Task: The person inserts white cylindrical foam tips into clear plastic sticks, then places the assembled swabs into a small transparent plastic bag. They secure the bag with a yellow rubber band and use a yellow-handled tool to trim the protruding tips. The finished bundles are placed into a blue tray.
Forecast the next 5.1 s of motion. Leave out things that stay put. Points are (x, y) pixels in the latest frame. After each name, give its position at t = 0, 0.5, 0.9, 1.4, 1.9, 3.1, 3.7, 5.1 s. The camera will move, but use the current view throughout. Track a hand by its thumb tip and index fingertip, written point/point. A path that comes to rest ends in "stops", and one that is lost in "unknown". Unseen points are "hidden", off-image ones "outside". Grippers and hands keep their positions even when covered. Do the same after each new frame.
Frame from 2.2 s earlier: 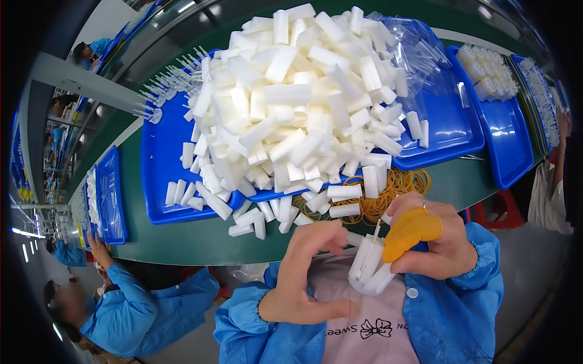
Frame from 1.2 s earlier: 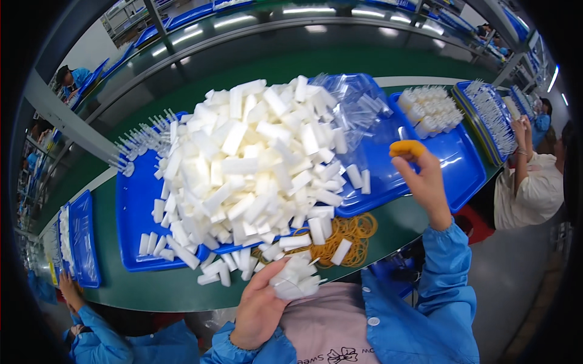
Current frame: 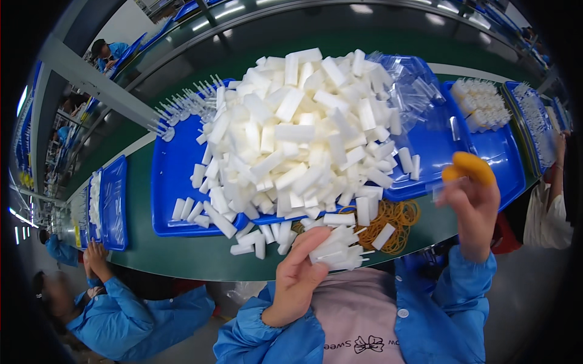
bundle of white foam pieces on a pronged plastic holder: (337, 250) (345, 257) (345, 258) (333, 250) (343, 249) (346, 252) (345, 254) (369, 258)
clear plastic divider: (446, 189) (378, 257) (375, 253) (369, 245) (381, 242) hidden hidden hidden
clear plastic divider: hidden hidden hidden hidden hidden hidden (447, 139) (413, 226)
left hand: (326, 266)/(325, 233) (344, 281)/(338, 253) (346, 282)/(341, 258) (336, 274)/(315, 241) (329, 275)/(322, 241) (332, 277)/(320, 245) (331, 278)/(319, 246) (359, 286)/(354, 251)
right hand: (448, 195)/(453, 163) (377, 260)/(390, 239) (374, 252)/(383, 237) (379, 247)/(377, 222) (394, 254)/(400, 227) (445, 138)/(446, 120) (452, 149)/(454, 132) (417, 234)/(429, 204)

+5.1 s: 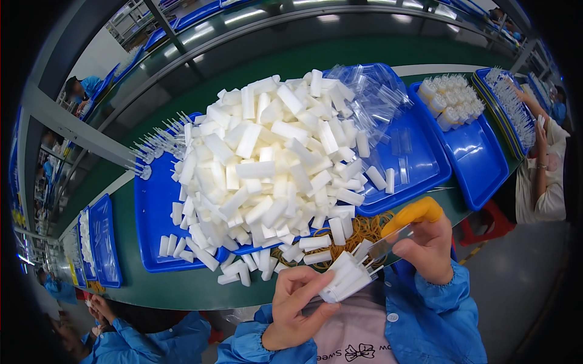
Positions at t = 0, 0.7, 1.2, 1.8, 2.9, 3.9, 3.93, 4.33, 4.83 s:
bundle of white foam pieces on a pronged plastic holder: (347, 278) (346, 277) (347, 271) (348, 281) (345, 278) (342, 260) (342, 259) (348, 282) (346, 291)
clear plastic divider: (386, 244) (366, 269) (381, 259) hidden hidden hidden hidden hidden hidden
clear plastic divider: hidden hidden hidden hidden (390, 239) (381, 253) (381, 252) hidden hidden
left hand: (341, 304)/(330, 273) (336, 301)/(342, 276) (334, 300)/(321, 267) (333, 308)/(318, 278) (337, 303)/(320, 284) (329, 290)/(314, 261) (330, 290)/(316, 260) (334, 307)/(322, 272) (335, 317)/(322, 285)
right hand: (391, 252)/(401, 220) (375, 274)/(376, 244) (387, 262)/(398, 234) (376, 295)/(382, 267) (398, 238)/(402, 211) (393, 256)/(393, 232) (392, 255)/(393, 232) (380, 288)/(388, 269) (370, 303)/(379, 283)

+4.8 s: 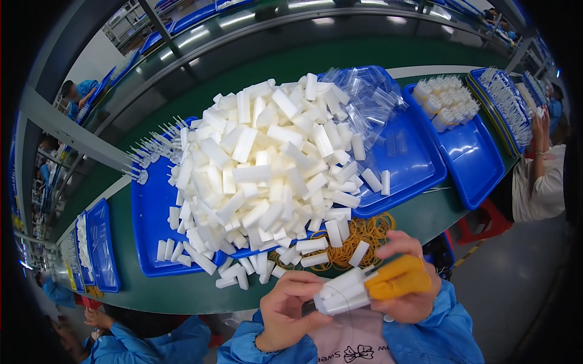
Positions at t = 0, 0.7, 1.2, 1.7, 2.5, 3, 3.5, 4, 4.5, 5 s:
bundle of white foam pieces on a pronged plastic holder: (343, 292) (327, 278) (343, 272) (345, 274) (347, 277) (341, 261) (351, 281) (337, 275) (334, 270) (341, 274)
clear plastic divider: hidden hidden (390, 243) (385, 248) (382, 267) (380, 252) hidden hidden hidden hidden
clear plastic divider: hidden hidden (399, 156) (399, 156) (399, 156) (399, 156) (399, 156) (400, 174) (400, 197) (389, 237)
left hand: (333, 318)/(319, 287) (314, 305)/(298, 273) (333, 300)/(312, 280) (336, 300)/(318, 275) (335, 307)/(347, 286) (331, 291)/(316, 266) (336, 308)/(326, 275) (326, 301)/(312, 271) (323, 298)/(306, 269) (336, 302)/(315, 284)
right hand: (368, 304)/(377, 284) (399, 158)/(401, 138) (389, 257)/(395, 209) (384, 264)/(392, 218) (387, 285)/(389, 245) (388, 263)/(395, 235) (375, 297)/(382, 273) (407, 183)/(406, 166) (409, 204)/(405, 179) (394, 235)/(395, 222)

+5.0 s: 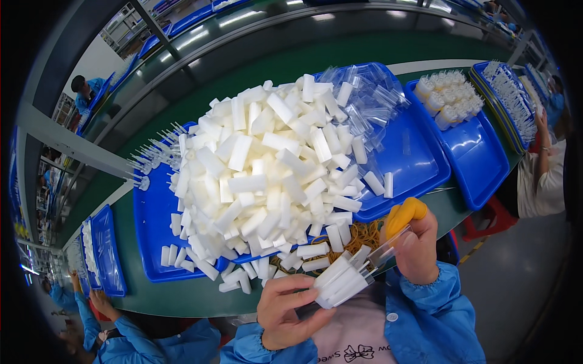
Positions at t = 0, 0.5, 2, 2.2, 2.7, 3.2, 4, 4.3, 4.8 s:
bundle of white foam pieces on a pronged plastic holder: (341, 281) (344, 281) (351, 284) (355, 284) (357, 287) (347, 304) (289, 310) (269, 298) (323, 297)
clear plastic divider: (388, 246) (380, 263) (375, 266) (379, 266) hidden hidden hidden hidden hidden
yellow rubber band: hidden hidden hidden hidden hidden hidden hidden (321, 235) (335, 286)
left hand: (336, 308)/(314, 292) (337, 308)/(316, 278) (343, 313)/(332, 283) (343, 314)/(339, 287) (349, 317)/(328, 256) (336, 315)/(358, 285) (290, 319)/(314, 281) (296, 304)/(283, 262) (352, 308)/(344, 282)
right hand: (394, 242)/(395, 229) (387, 259)/(387, 241) (377, 260)/(387, 250) (380, 263)/(388, 250) (372, 275)/(383, 261) (353, 340)/(347, 288) (341, 250)/(344, 238) (331, 236)/(332, 232) (344, 278)/(342, 273)

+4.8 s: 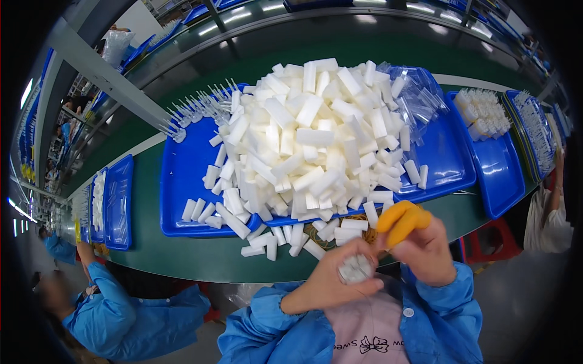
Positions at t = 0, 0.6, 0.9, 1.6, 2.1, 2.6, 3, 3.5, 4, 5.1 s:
bundle of white foam pieces on a pronged plastic holder: (355, 269) (332, 263) (358, 282) (350, 268) (348, 260) (346, 260) (359, 263) (361, 266) (360, 260) (358, 266)
yellow rubber band: (379, 251) (369, 287) (370, 276) (358, 280) (351, 264) (348, 263) (354, 270) (355, 271) (355, 265) (353, 272)
metal tweezers: (465, 192) (465, 192) (465, 192) (456, 208) (450, 219) (464, 216) (463, 232) (433, 227) (420, 237) (421, 230)
left hand: (381, 284)/(379, 256) (353, 287)/(349, 257) (363, 278)/(368, 249) (367, 295)/(363, 251) (334, 256)/(359, 237) (343, 265)/(362, 242) (370, 281)/(365, 240) (375, 285)/(366, 239) (375, 274)/(368, 231) (371, 281)/(369, 244)
right hand: (389, 244)/(388, 239) (400, 304)/(393, 294) (395, 289)/(379, 265) (465, 202)/(465, 195) (458, 237)/(458, 229) (466, 221)/(467, 213) (454, 235)/(441, 229) (408, 244)/(398, 241) (394, 251)/(390, 243) (396, 251)/(390, 243)

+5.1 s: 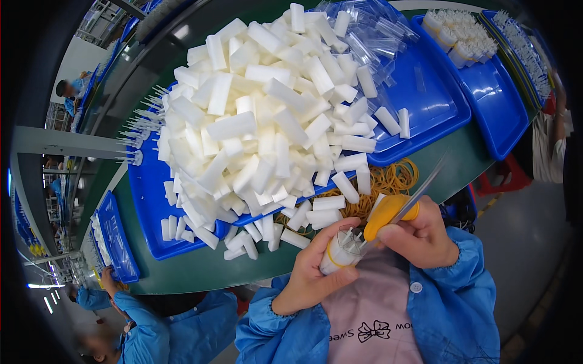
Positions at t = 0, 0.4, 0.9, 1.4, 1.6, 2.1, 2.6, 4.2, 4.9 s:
bundle of white foam pieces on a pronged plastic holder: (342, 254) (341, 261) (355, 264) (352, 269) (351, 268) (345, 270) (352, 255) (362, 255) (367, 257)
yellow rubber band: (337, 261) (340, 271) (354, 271) (351, 274) (348, 272) (342, 274) (353, 255) (361, 254) (367, 258)
metal tweezers: (407, 206) (429, 194) (408, 201) (408, 205) (411, 209) (402, 204) hidden (451, 142) (451, 142)
left hand: (358, 271)/(351, 222) (330, 270)/(363, 233) (336, 254)/(367, 234) (340, 246)/(375, 254) (336, 244)/(372, 252) (328, 242)/(367, 250) (335, 245)/(364, 220) (353, 266)/(367, 226) (354, 264)/(375, 229)
right hand: (379, 235)/(370, 226) (409, 213)/(392, 210) (386, 234)/(372, 233) (386, 239)/(376, 237) (383, 245)/(373, 237) (383, 242)/(371, 241) (464, 158)/(460, 148) (366, 281)/(365, 227) (362, 285)/(363, 233)

